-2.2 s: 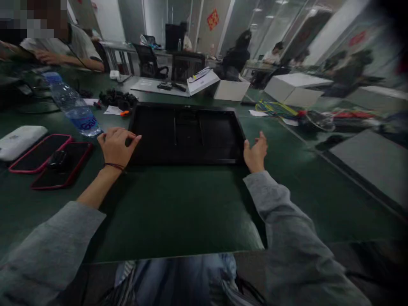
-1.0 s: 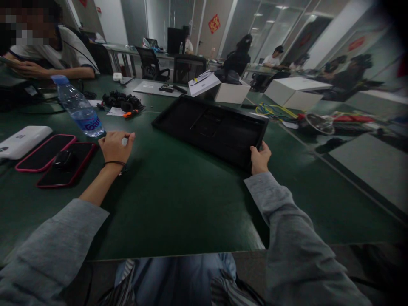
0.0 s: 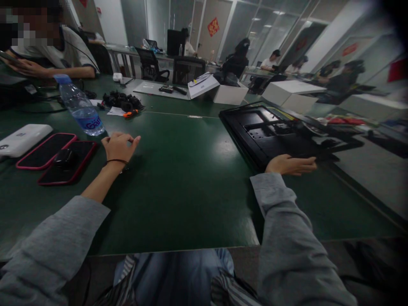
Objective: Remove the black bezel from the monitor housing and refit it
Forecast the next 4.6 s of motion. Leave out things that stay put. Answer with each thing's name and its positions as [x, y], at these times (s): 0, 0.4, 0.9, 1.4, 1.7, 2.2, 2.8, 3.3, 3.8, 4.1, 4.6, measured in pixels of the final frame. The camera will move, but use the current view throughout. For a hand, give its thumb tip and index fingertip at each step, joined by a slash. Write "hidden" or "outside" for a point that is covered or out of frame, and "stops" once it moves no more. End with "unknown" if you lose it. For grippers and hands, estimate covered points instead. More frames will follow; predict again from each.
black monitor bezel frame: [284, 131] [269, 103] [201, 106] [184, 131] [182, 140] [181, 144] [183, 137] [191, 120] [194, 109] [196, 114] [189, 129]
black monitor back housing: [273, 136] [273, 136] [273, 136] [273, 136] [273, 136] [273, 136] [273, 136] [268, 135] [226, 129] [189, 137] [189, 139]
left hand: [138, 138]/[134, 145] [137, 137]/[136, 148] [132, 131]/[112, 117] [125, 140]/[121, 125] [127, 144]/[124, 130] [138, 145]/[135, 134] [148, 153]/[144, 150] [146, 144]/[142, 143] [145, 140]/[141, 137] [147, 141]/[144, 138] [148, 152]/[144, 148]
right hand: [273, 141]/[290, 129] [273, 138]/[292, 124] [259, 136]/[278, 122] [236, 144]/[241, 134] [231, 152]/[234, 140] [230, 149]/[231, 142] [270, 149]/[280, 138] [277, 162]/[305, 162] [249, 146]/[260, 136] [241, 145]/[242, 139] [243, 142]/[245, 132]

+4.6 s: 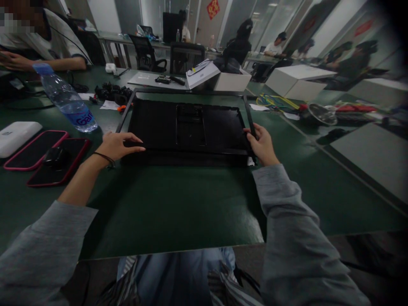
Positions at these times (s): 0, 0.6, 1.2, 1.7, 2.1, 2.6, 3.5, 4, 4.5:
black monitor bezel frame: [188, 122] [187, 130] [188, 129] [189, 132] [188, 130] stops
left hand: [145, 148]/[141, 144] [134, 135]/[128, 129] [130, 136]/[128, 135] unknown
right hand: [246, 135]/[249, 124] [245, 143]/[247, 132] [249, 142]/[249, 131] [247, 145]/[249, 135] [249, 142]/[250, 133] [248, 143]/[250, 134] [245, 143]/[248, 134] stops

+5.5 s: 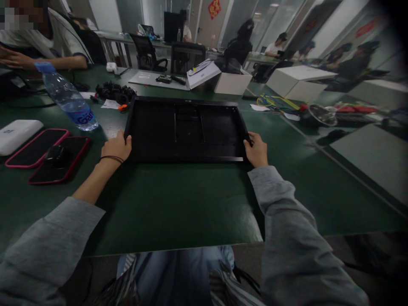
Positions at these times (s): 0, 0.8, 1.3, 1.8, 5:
black monitor bezel frame: [187, 129] [185, 129] [185, 130] [185, 130] [275, 126]
black monitor back housing: [187, 131] [185, 131] [185, 132] [185, 132] [274, 127]
left hand: [130, 137]/[123, 136] [132, 130]/[124, 117] [156, 147]/[156, 136] [156, 148]/[156, 137] unknown
right hand: [245, 142]/[247, 133] [245, 134]/[251, 124] [220, 141]/[218, 131] [220, 141]/[217, 134] [292, 156]/[317, 151]

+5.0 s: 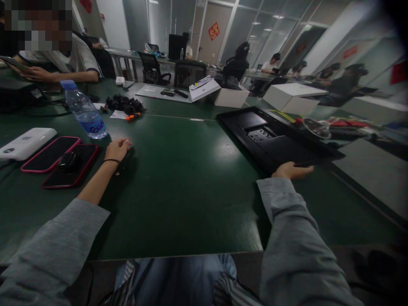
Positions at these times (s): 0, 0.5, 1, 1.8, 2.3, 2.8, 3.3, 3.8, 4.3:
black monitor bezel frame: [271, 139] hidden hidden [211, 114] [204, 109] [200, 114] [197, 111] [199, 109] [195, 114]
black monitor back housing: [271, 139] [285, 144] stops

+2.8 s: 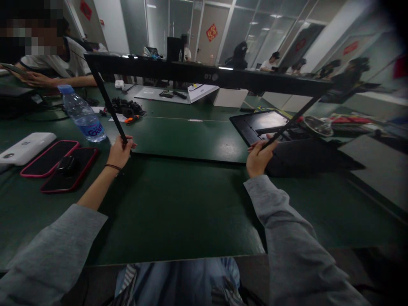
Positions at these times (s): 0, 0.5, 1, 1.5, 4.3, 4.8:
black monitor bezel frame: [198, 115] [195, 112] [197, 110] [193, 115] [194, 115] [196, 130]
black monitor back housing: [285, 143] [285, 143] [285, 143] [285, 143] [228, 133] [194, 140]
right hand: [262, 140]/[266, 133] [244, 152]/[248, 142] [248, 149]/[251, 143] [245, 151]/[247, 144] [251, 150]/[266, 140] [260, 140]/[253, 139]

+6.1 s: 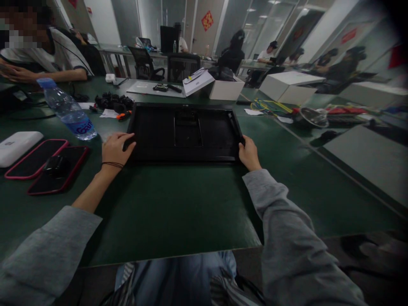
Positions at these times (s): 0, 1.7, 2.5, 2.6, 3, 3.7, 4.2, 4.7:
left hand: [135, 144]/[133, 139] [127, 144]/[121, 141] [148, 152]/[150, 142] stops
right hand: [239, 143]/[239, 134] [237, 146]/[238, 135] [218, 147]/[215, 140] stops

